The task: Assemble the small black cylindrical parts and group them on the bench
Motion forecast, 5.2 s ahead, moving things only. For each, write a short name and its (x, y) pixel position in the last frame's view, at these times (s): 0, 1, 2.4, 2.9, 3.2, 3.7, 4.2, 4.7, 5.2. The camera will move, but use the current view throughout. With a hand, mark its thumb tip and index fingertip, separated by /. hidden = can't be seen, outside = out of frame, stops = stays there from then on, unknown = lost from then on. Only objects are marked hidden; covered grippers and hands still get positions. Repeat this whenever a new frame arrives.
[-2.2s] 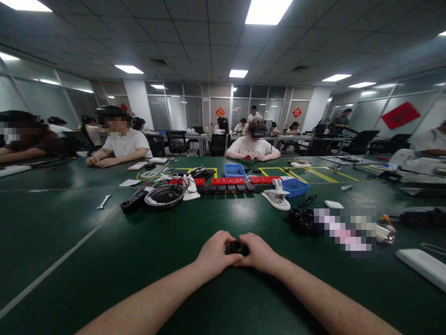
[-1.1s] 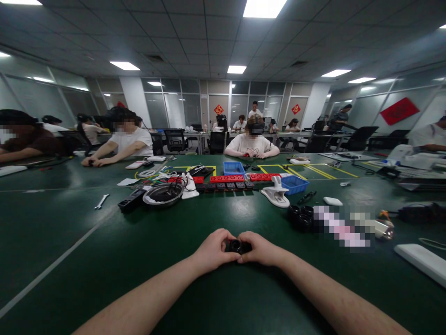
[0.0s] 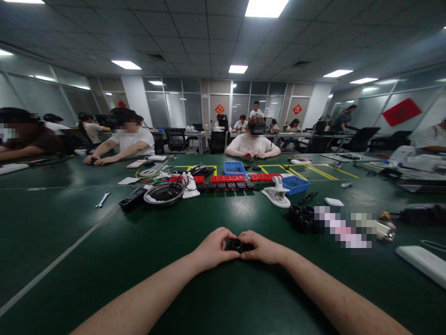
right hand: (241, 258)/(237, 252) (232, 261)/(236, 245) (237, 264)/(234, 248) (239, 262)/(239, 250) (234, 256)/(241, 248) (238, 258)/(237, 249) (239, 258)/(237, 250) (234, 256)/(241, 247) (238, 259)/(235, 250)

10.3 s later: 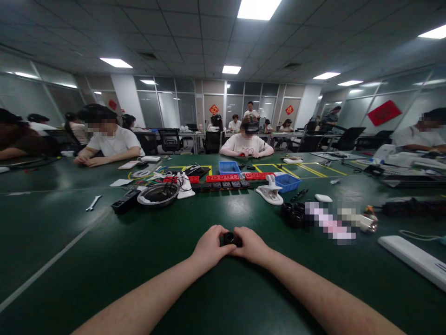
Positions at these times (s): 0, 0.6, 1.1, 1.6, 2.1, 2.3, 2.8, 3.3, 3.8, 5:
right hand: (229, 252)/(235, 243) (233, 253)/(230, 246) (232, 253)/(233, 245) (225, 254)/(232, 241) (233, 255)/(230, 248) (233, 255)/(230, 248) (231, 255)/(235, 244) (229, 255)/(226, 239) (233, 251)/(230, 246) (233, 254)/(228, 245)

